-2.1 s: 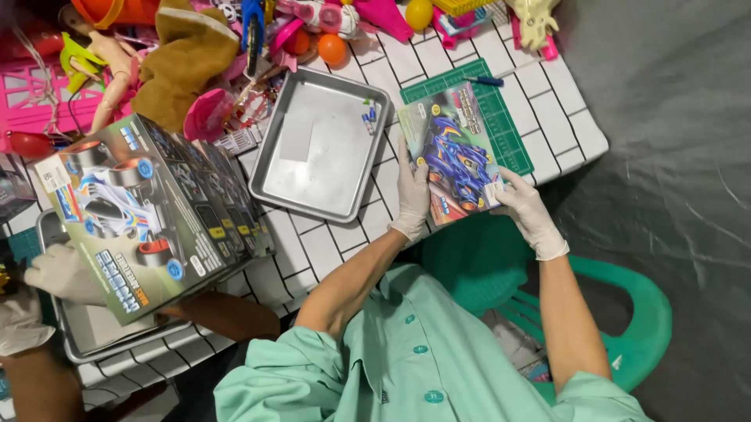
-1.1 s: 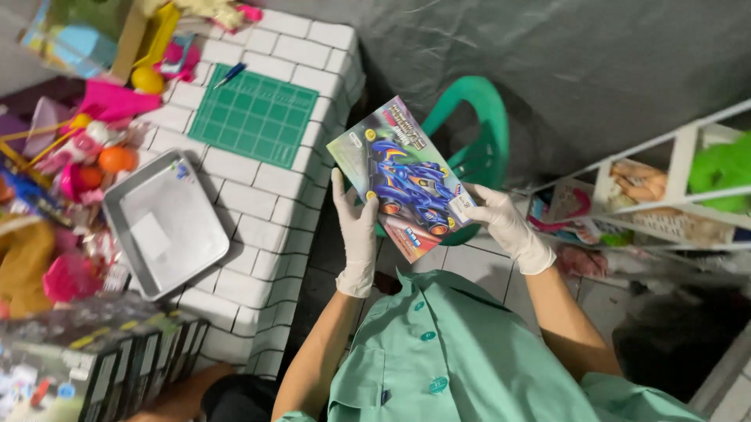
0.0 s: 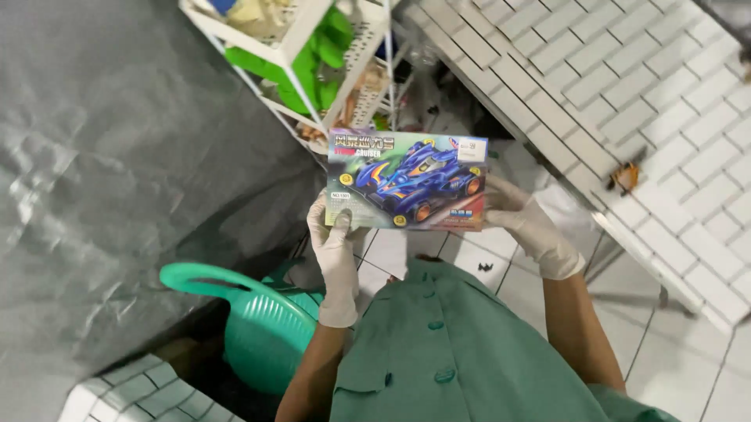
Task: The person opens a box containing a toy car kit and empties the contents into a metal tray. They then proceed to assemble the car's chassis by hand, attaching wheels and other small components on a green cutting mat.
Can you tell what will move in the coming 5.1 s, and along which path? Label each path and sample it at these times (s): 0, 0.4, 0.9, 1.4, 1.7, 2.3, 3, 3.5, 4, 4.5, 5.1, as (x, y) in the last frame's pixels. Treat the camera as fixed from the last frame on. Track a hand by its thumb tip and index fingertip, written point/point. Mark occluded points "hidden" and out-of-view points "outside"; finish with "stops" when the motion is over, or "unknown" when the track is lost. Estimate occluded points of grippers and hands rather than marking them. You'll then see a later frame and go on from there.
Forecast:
blue race car kit box: (406, 181) (494, 194) (595, 169) outside outside outside outside hidden hidden hidden hidden
left hand: (348, 212)/(326, 194) (434, 204)/(419, 168) (518, 157)/(510, 129) (603, 123)/(599, 113) (601, 115)/(599, 107) (585, 113)/(589, 110) (538, 89)/(540, 109) (357, 247)/(369, 210) (278, 378)/(266, 357) outside outside
right hand: (482, 216)/(478, 172) (546, 251)/(558, 213) (651, 221)/(667, 194) outside outside outside outside (499, 145)/(500, 125) (312, 250)/(293, 245) (223, 285)/(193, 286) outside

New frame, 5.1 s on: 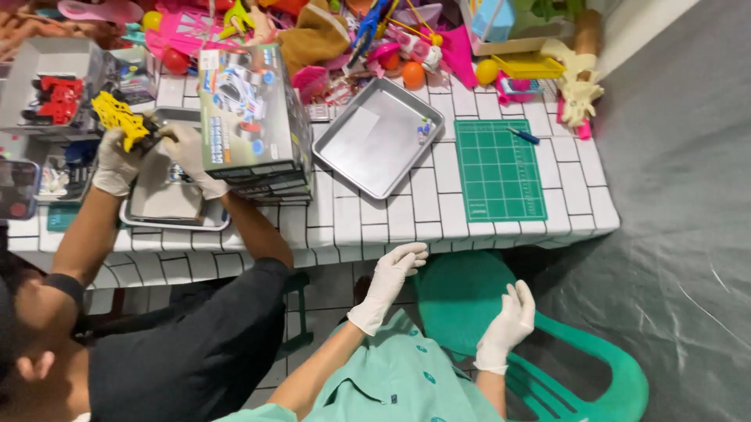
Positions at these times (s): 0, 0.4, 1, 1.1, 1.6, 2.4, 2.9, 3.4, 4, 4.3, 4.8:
Mars Adventurer box lid: (244, 108) (244, 108) (244, 107) (245, 109) (282, 137) (493, 159) stops
left hand: (412, 254)/(424, 247) (280, 191)/(273, 190) (243, 158)/(232, 193) (245, 157)/(234, 187) (271, 202)/(241, 190) (460, 165)/(451, 159) (459, 158)/(440, 138) (459, 162)/(446, 142) (461, 156)/(454, 136) (461, 147)/(452, 135) (461, 148)/(450, 133)
right hand: (509, 298)/(521, 283) (542, 216)/(537, 197) (480, 170)/(472, 158) (483, 171)/(474, 160) (483, 130)/(473, 124) (549, 144)/(538, 145) (544, 162)/(538, 156) (541, 161)/(537, 156) (544, 172)/(533, 159) (537, 168)/(533, 160) (544, 164)/(538, 164)

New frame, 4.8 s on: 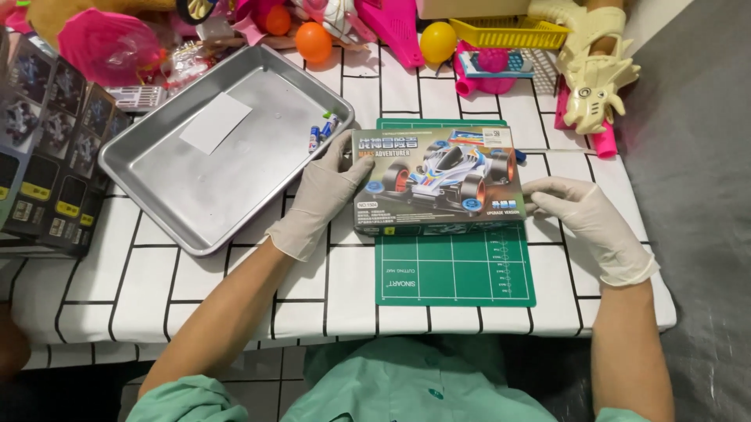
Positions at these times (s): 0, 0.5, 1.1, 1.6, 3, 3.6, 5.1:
blue-handled screwdriver: (520, 156) (520, 156) (520, 156) (520, 156) (521, 128) (523, 127) hidden
left hand: (371, 159)/(359, 133) (365, 157)/(355, 134) (366, 154)/(358, 133) (364, 158)/(353, 134) (365, 157)/(355, 128) (368, 161)/(358, 129) (368, 172)/(349, 119)
right hand: (530, 196)/(519, 195) (563, 256)/(553, 242) (587, 366)/(574, 365) (586, 282)/(579, 266) (533, 138)/(535, 123) (544, 137)/(534, 134) (523, 154)/(519, 128)

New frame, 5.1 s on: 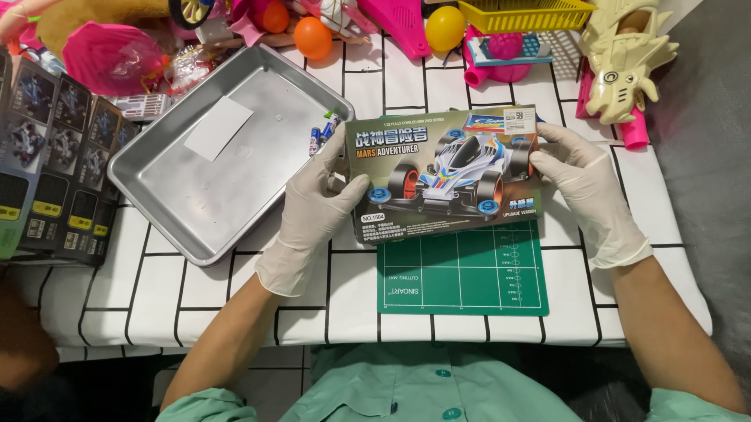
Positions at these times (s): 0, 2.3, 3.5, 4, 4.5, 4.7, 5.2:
Mars Adventurer box lid: (444, 173) hidden outside stops
gray cardboard box base: hidden (439, 171) (423, 140) (244, 92) (188, 102) (195, 99) (214, 98)
black toy car chassis: hidden (404, 194) (388, 173) (235, 121) (185, 130) (199, 127) (213, 145)
red toy car body shell: hidden (474, 196) (470, 166) (305, 89) (246, 98) (247, 101) (267, 107)
colorful sticker sheet: hidden (379, 165) (352, 139) (183, 96) (129, 108) (147, 105) (176, 116)
left hand: (362, 180)/(340, 125) (353, 169)/(344, 172) (328, 140)/(336, 152) (147, 118)/(162, 137) (98, 125)/(117, 122) (133, 124)/(125, 110) (164, 133)/(126, 109)
right hand: (532, 155)/(528, 126) (593, 38)/(574, 20) (542, 133)/(526, 119) (518, 154)/(505, 144) (519, 157)/(505, 147) stops

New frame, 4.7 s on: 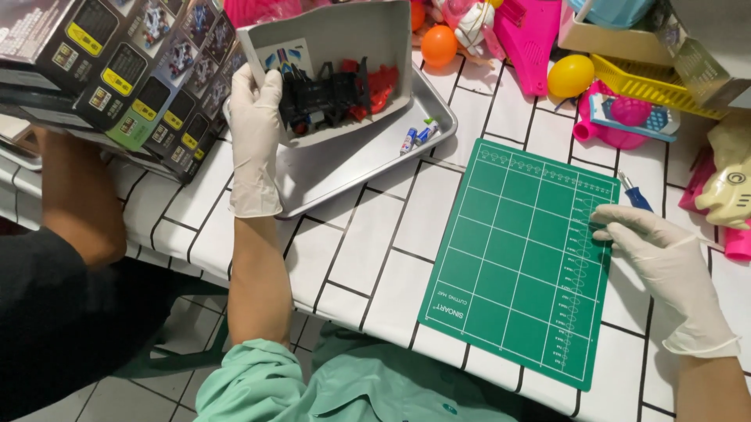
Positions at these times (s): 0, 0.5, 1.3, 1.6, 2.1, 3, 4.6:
gray cardboard box base: (329, 70) (348, 75) (319, 47) (316, 56) (353, 70) (516, 170) hidden
black toy car chassis: (323, 96) (332, 116) (368, 160) stops
red toy car body shell: (372, 87) (388, 98) (387, 108) stops
colorful sticker sheet: (285, 62) (307, 80) (348, 135) (348, 135) (348, 135) (348, 135) hidden
left hand: (273, 75)/(268, 61) (295, 92)/(275, 60) (299, 81)/(269, 46) (288, 83)/(246, 43) (276, 68)/(268, 51) (429, 141)/(427, 122) (369, 148)/(361, 117)
right hand: (611, 227)/(598, 213) (611, 230)/(598, 214) (608, 231)/(599, 215) (609, 232)/(600, 215) (611, 232)/(606, 207) (591, 234)/(597, 225) unknown

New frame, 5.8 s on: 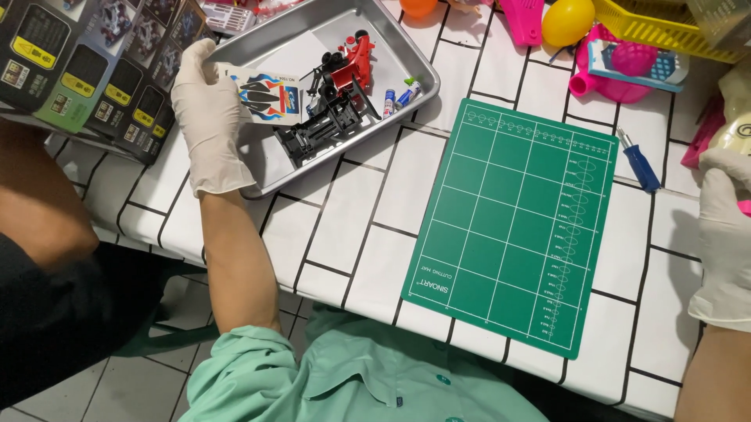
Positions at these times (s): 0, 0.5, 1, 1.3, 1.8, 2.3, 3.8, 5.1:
black toy car chassis: (325, 127) (325, 127) (331, 119) (330, 120) (342, 115) (365, 121) (539, 236) (509, 194)
colorful sticker sheet: (263, 95) (263, 102) (252, 109) stops
left hand: (220, 86)/(215, 44) (229, 97)/(230, 60) (333, 118)/(325, 91) (332, 132)/(332, 103) (330, 123)/(332, 99) (344, 133)/(345, 111) (481, 214)/(511, 197) (474, 228)/(490, 164)
right hand: (717, 176)/(705, 156) (712, 175)/(697, 155) (709, 175)/(696, 153) (706, 177)/(694, 154) (693, 179)/(678, 161) (636, 179)/(623, 167) (533, 200)/(529, 165) (504, 212)/(512, 184)

